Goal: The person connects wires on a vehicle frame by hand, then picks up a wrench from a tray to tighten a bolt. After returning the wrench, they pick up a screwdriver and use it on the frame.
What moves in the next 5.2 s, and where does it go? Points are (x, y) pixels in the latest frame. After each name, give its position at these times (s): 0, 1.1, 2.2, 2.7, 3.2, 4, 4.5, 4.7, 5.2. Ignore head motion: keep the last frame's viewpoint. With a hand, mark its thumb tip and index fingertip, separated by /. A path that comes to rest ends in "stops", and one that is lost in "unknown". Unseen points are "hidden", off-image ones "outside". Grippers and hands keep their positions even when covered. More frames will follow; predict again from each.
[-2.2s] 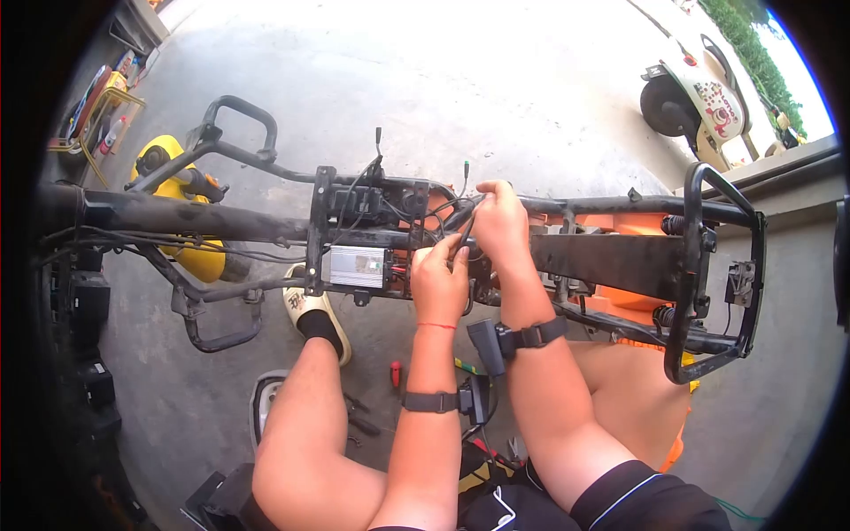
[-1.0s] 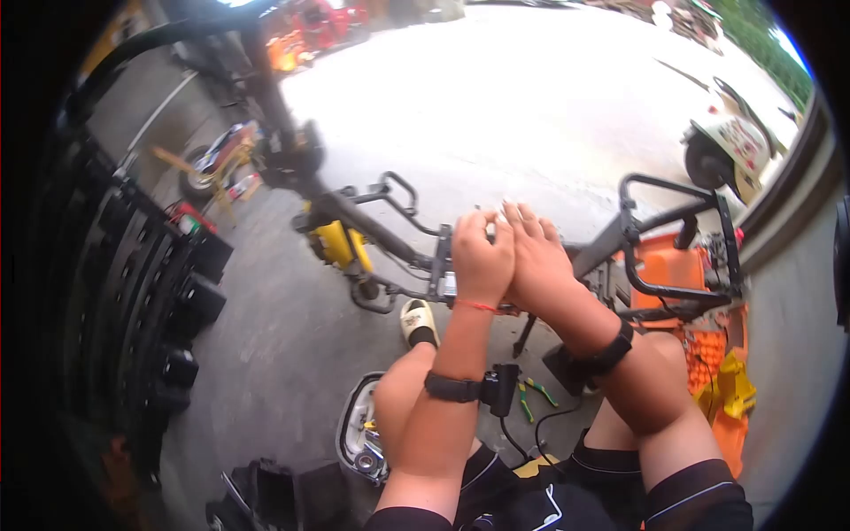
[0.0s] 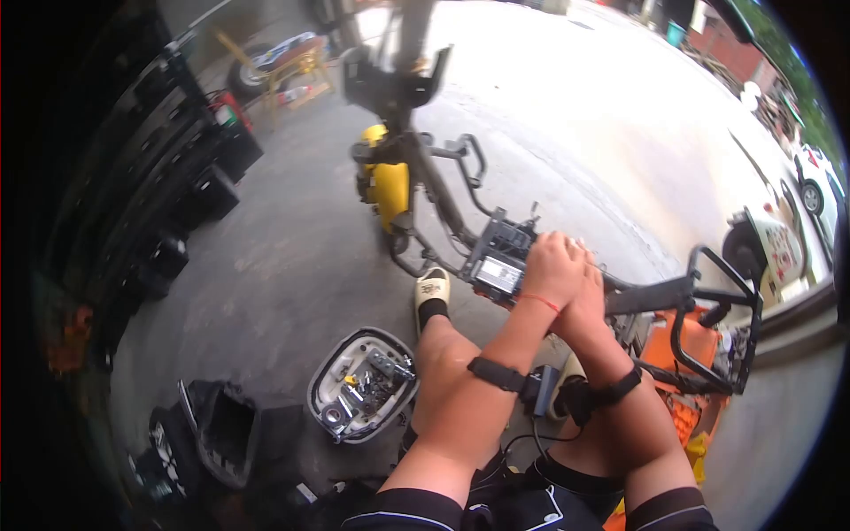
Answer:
left hand: (579, 245)/(568, 249) (558, 256)/(544, 259) (556, 251)/(541, 259) (558, 251)/(542, 258) (563, 245)/(548, 256) (548, 245)/(533, 257) (549, 243)/(536, 257) (552, 243)/(539, 252) (567, 243)/(549, 259)
right hand: (537, 289)/(559, 244) (528, 290)/(546, 255) (534, 284)/(552, 249) (536, 287)/(554, 252) (542, 281)/(560, 247) (539, 288)/(552, 251) (537, 286)/(544, 269) (537, 286)/(546, 261) (537, 282)/(550, 250)

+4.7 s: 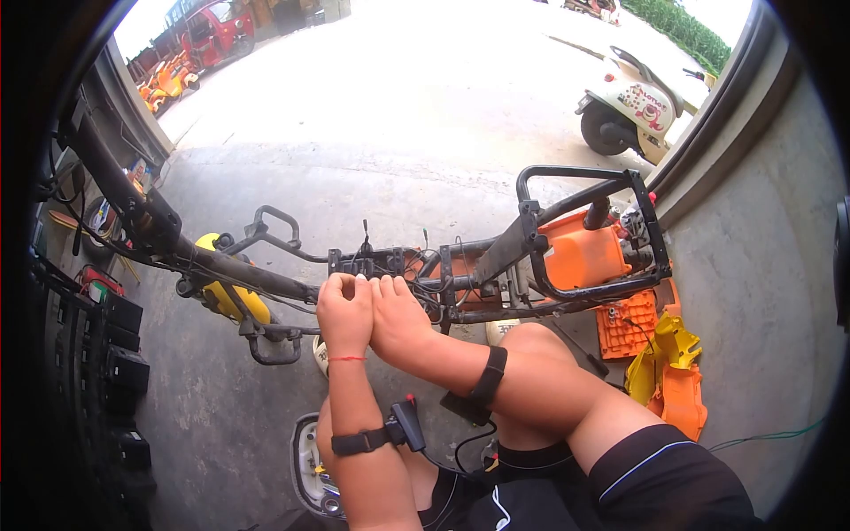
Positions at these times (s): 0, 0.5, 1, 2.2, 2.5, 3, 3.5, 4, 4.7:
left hand: (360, 275)/(355, 290) (368, 270)/(363, 294) (366, 274)/(363, 292) (359, 276)/(358, 289) (342, 274)/(342, 291) (332, 311)/(315, 275) (361, 356)/(347, 327) (356, 350)/(341, 331) (354, 344)/(344, 330)
right hand: (374, 321)/(370, 291) (372, 316)/(368, 279) (372, 325)/(368, 292) (372, 319)/(370, 282) (362, 318)/(351, 272) (356, 348)/(327, 285) (369, 368)/(327, 334) (368, 365)/(330, 338) (369, 355)/(342, 334)

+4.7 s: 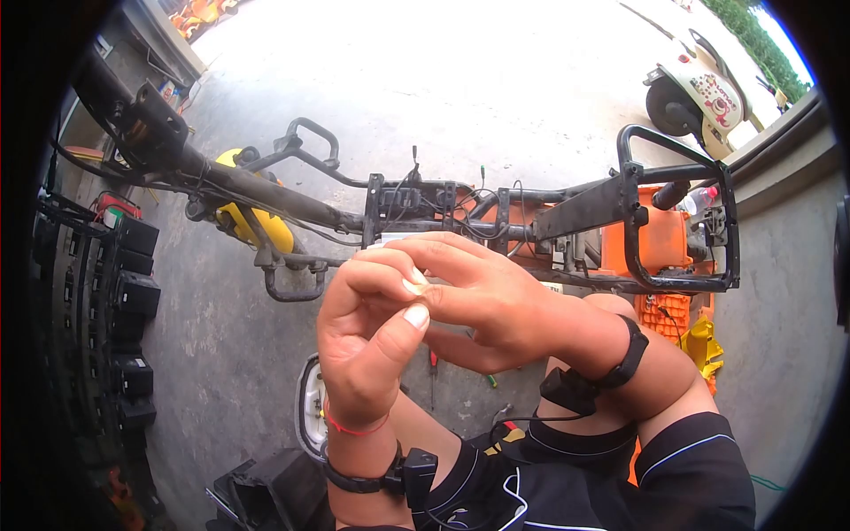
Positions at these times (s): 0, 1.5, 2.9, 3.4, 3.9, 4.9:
left hand: (417, 316)/(407, 296) (466, 237)/(456, 246) (444, 220)/(435, 229) (405, 237)/(406, 221) (429, 243)/(435, 234) (441, 242)/(445, 235)
right hand: (429, 326)/(400, 298) (466, 256)/(472, 211) (443, 261)/(450, 208) (464, 366)/(456, 310) outside (266, 477)/(242, 470)

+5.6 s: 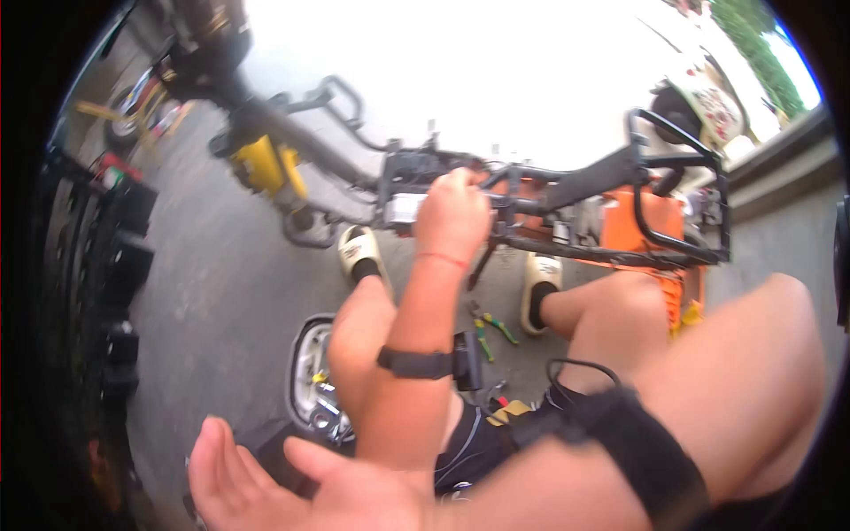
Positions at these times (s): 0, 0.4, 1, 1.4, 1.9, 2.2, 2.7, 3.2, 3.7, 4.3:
left hand: (471, 186)/(471, 181) (475, 190)/(472, 180) (476, 173)/(468, 154) (546, 191)/(542, 174) (467, 163)/(474, 170) (390, 152)/(389, 142) (390, 168)/(395, 158) (422, 167)/(426, 143) (472, 202)/(474, 165) (418, 212)/(450, 164)
right hand: (317, 317)/(301, 314) (410, 239)/(413, 228) (473, 253)/(467, 243) (468, 239)/(467, 221) (451, 274)/(449, 257) (484, 291)/(483, 276) (461, 243)/(438, 180) (471, 219)/(438, 157) (462, 240)/(439, 196) (468, 247)/(447, 212)

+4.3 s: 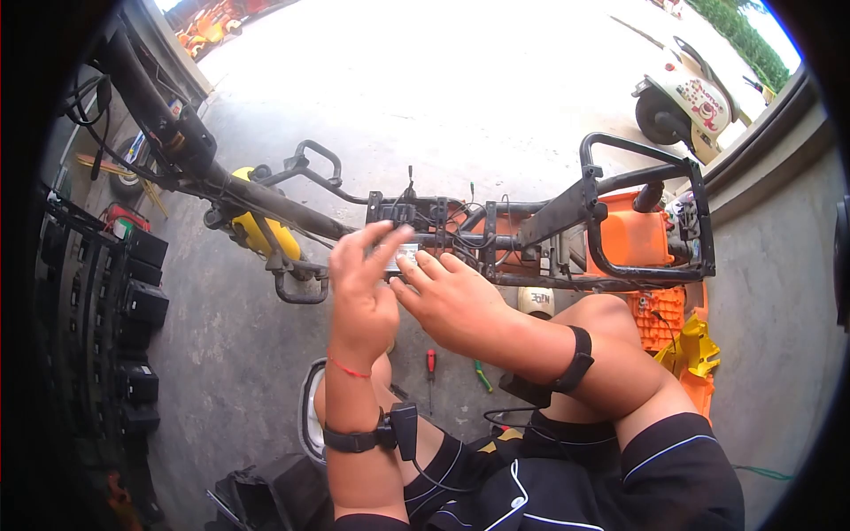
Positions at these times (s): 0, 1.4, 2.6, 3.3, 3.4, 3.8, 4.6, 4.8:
silver open-end wrench: hidden hidden hidden hidden hidden (319, 216) (381, 229) (379, 252)
left hand: (372, 284)/(394, 239) (326, 271)/(314, 253) (351, 463)/(351, 460) (337, 435)/(337, 432) (308, 410)/(307, 409) (325, 233)/(338, 223) (403, 241)/(400, 213) (404, 266)/(407, 236)
right hand: (425, 306)/(403, 276) (421, 240)/(446, 254) (638, 237)/(624, 220) (611, 261)/(610, 237) (608, 265)/(605, 243) (452, 225)/(441, 207) (424, 290)/(398, 217) (438, 287)/(405, 254)

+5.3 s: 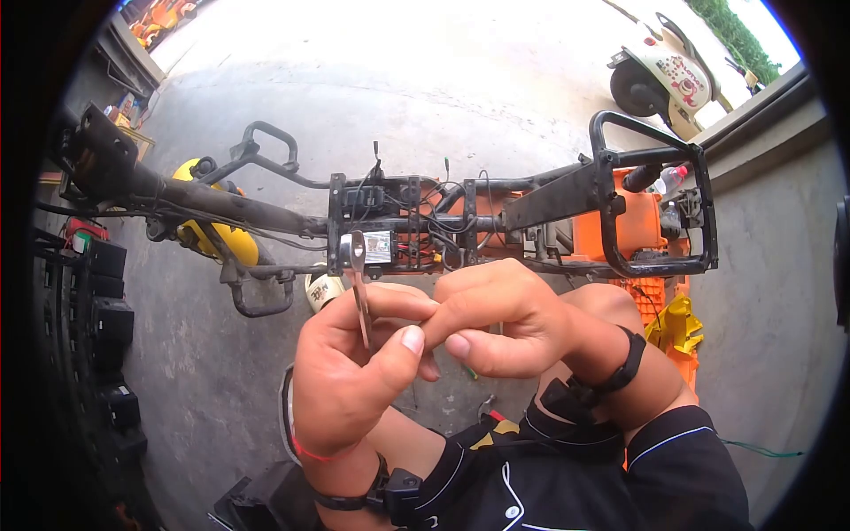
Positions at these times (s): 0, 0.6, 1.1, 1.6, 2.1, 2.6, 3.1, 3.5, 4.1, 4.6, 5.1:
silver open-end wrench: (364, 313) (361, 321) (365, 317) (375, 308) (380, 322) stops
left hand: (417, 333)/(429, 304) (412, 345)/(413, 306) (404, 338)/(421, 297) (415, 317)/(423, 286) (431, 326)/(433, 311) (448, 338)/(440, 320) (448, 339)/(439, 321) (444, 338)/(436, 322) (452, 339)/(440, 324) (449, 337)/(438, 323) (445, 338)/(436, 327)
right hand: (455, 348)/(425, 347) (430, 345)/(410, 341) (436, 336)/(410, 329) (434, 327)/(411, 316) (459, 348)/(439, 350) (469, 350)/(460, 363) (469, 348)/(457, 364) (466, 348)/(453, 364) (468, 348)/(456, 364) (465, 346)/(456, 365) (461, 345)/(454, 367)

